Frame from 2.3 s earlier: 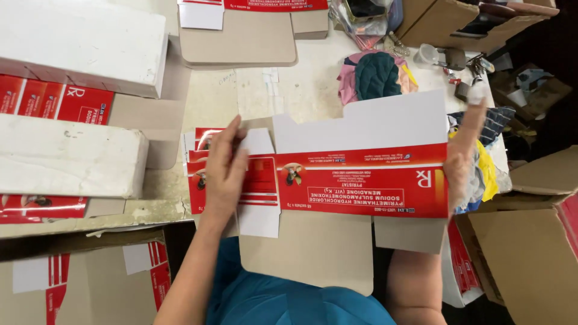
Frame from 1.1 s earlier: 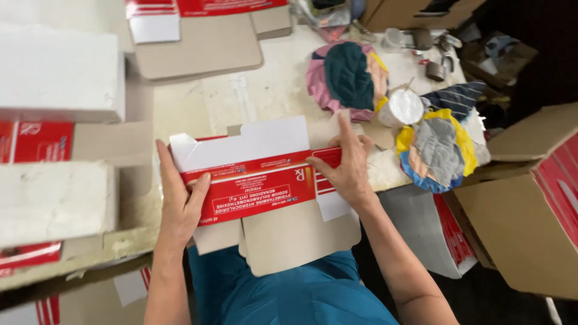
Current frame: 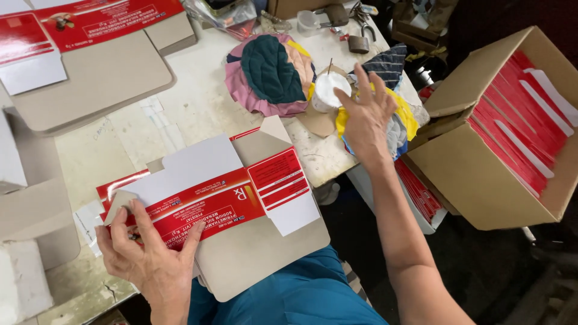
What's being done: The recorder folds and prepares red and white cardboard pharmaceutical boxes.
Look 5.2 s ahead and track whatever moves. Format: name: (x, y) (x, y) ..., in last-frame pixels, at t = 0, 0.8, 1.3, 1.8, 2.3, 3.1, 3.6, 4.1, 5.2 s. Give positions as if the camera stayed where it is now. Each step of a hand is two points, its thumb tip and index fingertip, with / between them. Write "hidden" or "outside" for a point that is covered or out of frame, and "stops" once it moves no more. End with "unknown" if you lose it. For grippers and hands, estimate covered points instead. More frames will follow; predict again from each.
red and white cardboard box blank: (217, 208) (214, 210) (211, 215) (189, 234) (179, 242) (202, 257) (219, 252) (196, 234) (203, 260)
red and white cardboard box blank: (90, 45) (90, 45) (90, 45) (90, 45) (90, 45) (90, 45) (90, 45) (90, 45) (148, 172)
left hand: (204, 226)/(136, 204) (202, 228)/(134, 209) (203, 229)/(134, 222) (197, 225)/(137, 229) (196, 234)/(134, 232) (223, 242)/(199, 242) (242, 212)/(223, 212) (173, 214)/(162, 213) (222, 208)/(182, 178)
right hand: (348, 112)/(338, 89) (301, 126)/(290, 108) (289, 128)/(277, 120) (188, 190)/(156, 178) (235, 173)/(219, 158) (251, 217)/(219, 147) (210, 191)/(142, 152) (237, 155)/(230, 114) (220, 208)/(154, 197)

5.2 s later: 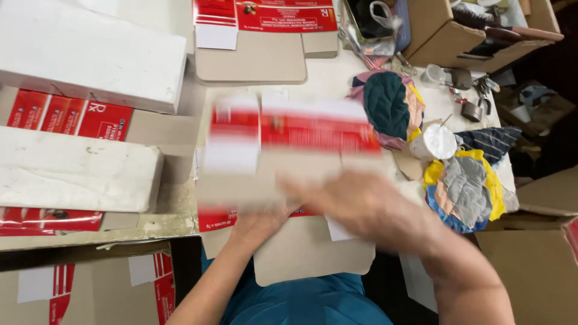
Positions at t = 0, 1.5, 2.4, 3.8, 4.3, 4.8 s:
red and white cardboard box blank: (294, 140) (282, 205) (290, 199) (293, 210) (304, 220) (320, 221)
left hand: (310, 196)/(288, 156) (223, 190)/(216, 158) (271, 213)/(226, 175) (285, 198)/(291, 163) (322, 211)/(314, 197) (334, 213)/(321, 217)
right hand: (328, 194)/(289, 162) (331, 182)/(375, 140) (394, 154)/(385, 139) (359, 181)/(407, 150) (341, 228)/(345, 153) (305, 177)/(273, 129)

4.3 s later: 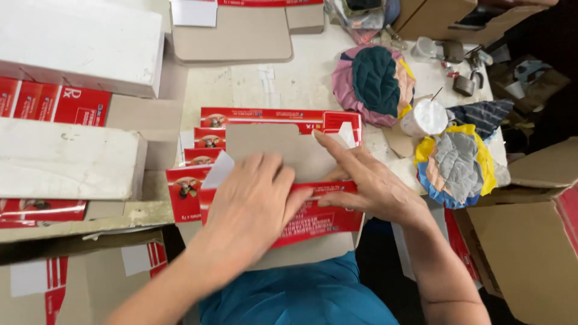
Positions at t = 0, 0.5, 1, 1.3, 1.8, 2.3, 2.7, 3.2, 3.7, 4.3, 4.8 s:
red and white cardboard box blank: (287, 200) (304, 201) (301, 205) (274, 188) (274, 179) stops
red and white cardboard box blank: (242, 20) (242, 20) (242, 20) (242, 20) (242, 20) outside outside (260, 167) (329, 196) (273, 195) (298, 185)
left hand: (301, 188)/(293, 175) (315, 191)/(302, 195) (313, 189)/(301, 186) (259, 167)/(247, 157) (293, 168)/(275, 123) (292, 171)/(272, 125) (293, 171)/(272, 124) (246, 146)/(235, 114) (242, 151)/(226, 115) (151, 169)/(191, 147) (243, 189)/(207, 150)
right hand: (324, 207)/(326, 129) (287, 156)/(250, 105) (355, 141)/(352, 86) (332, 143)/(352, 103) (243, 66)/outside (206, 26)/outside (225, 11)/outside (350, 109)/(404, 40) (443, 150)/(490, 90) (323, 161)/(368, 120) (329, 163)/(374, 119)

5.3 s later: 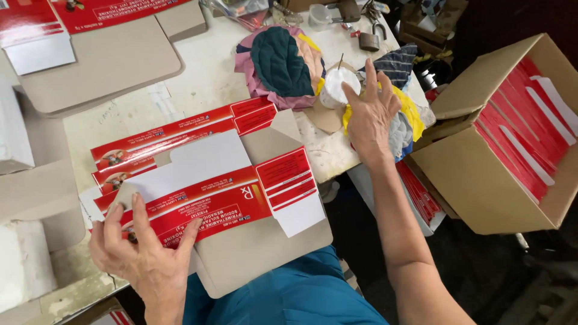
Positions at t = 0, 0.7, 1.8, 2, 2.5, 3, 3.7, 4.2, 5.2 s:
red and white cardboard box blank: (217, 203) (215, 207) (185, 232) (191, 240) (206, 232) (233, 235) (196, 219) (106, 254) (106, 254)
red and white cardboard box blank: (101, 34) (101, 34) (101, 34) (101, 34) (101, 34) (101, 34) (101, 34) (101, 34) (180, 185)
left hand: (201, 224)/(138, 202) (198, 222)/(136, 200) (190, 227)/(131, 226) (179, 216)/(162, 177) (213, 222)/(199, 215) (238, 221)/(224, 226) (192, 200)/(161, 168) (212, 196)/(165, 156) (184, 194)/(149, 159)
right hand: (359, 108)/(347, 84) (313, 131)/(291, 122) (247, 174)/(237, 158) (275, 169)/(311, 122) (254, 218)/(223, 145) (215, 194)/(146, 146) (219, 136)/(199, 101) (119, 98)/(49, 22) (197, 189)/(146, 150)

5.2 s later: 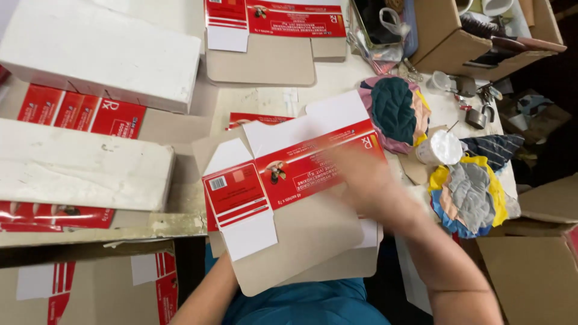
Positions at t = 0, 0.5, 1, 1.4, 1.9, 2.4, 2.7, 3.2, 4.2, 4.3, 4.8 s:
red and white cardboard box blank: (294, 181) (381, 203) (324, 232) (308, 216) (326, 215) (315, 210) (329, 210) (322, 214) (313, 232) (327, 239) (328, 244)
left hand: (295, 189)/(279, 150) (252, 173)/(243, 143) (254, 200)/(263, 167) (247, 198)/(229, 161) (290, 226)/(248, 179) (283, 226)/(251, 182) (288, 224)/(253, 181) (288, 224)/(247, 189) (310, 225)/(320, 195) (317, 207)/(339, 165) (340, 249)/(324, 240)
right hand: (319, 190)/(306, 145) (493, 164)/(575, 116) (381, 203)/(411, 146) (353, 190)/(399, 153) (366, 190)/(413, 145) (450, 172)/(459, 152) (422, 177)/(417, 160) (424, 182)/(410, 171) (383, 204)/(430, 171) (401, 203)/(451, 172) (359, 239)/(363, 171)

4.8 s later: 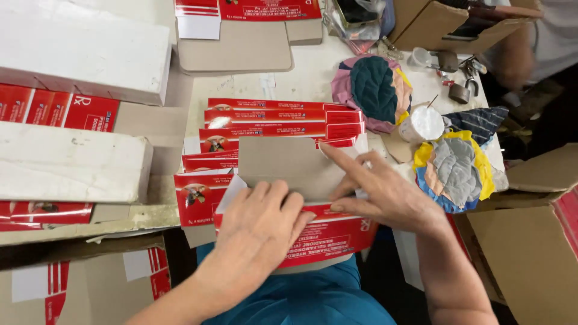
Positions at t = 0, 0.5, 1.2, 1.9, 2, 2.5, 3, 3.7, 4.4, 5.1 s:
red and white cardboard box blank: (298, 209) (321, 214) (271, 180) (272, 178) (272, 178) (272, 178) (272, 178) (272, 178) hidden hidden
red and white cardboard box blank: (244, 22) (244, 22) (244, 22) (244, 22) outside (279, 149) (299, 168) (297, 197) (291, 188) (292, 184)
left hand: (310, 213)/(293, 205) (334, 192)/(318, 188) (285, 165)/(270, 126) (293, 166)/(275, 126) (293, 166)/(275, 126) (254, 176)/(261, 159) (223, 158)/(225, 136) (217, 174)/(240, 144) (241, 182)/(223, 153) (268, 199)/(219, 158)
right hand: (334, 205)/(334, 136) (309, 174)/(280, 114) (330, 131)/(324, 95) (213, 31)/outside (216, 22)/outside (260, 212)/(215, 181) (400, 123)/(450, 58) (347, 179)/(382, 117) (330, 165)/(370, 121) (450, 146)/(442, 125)

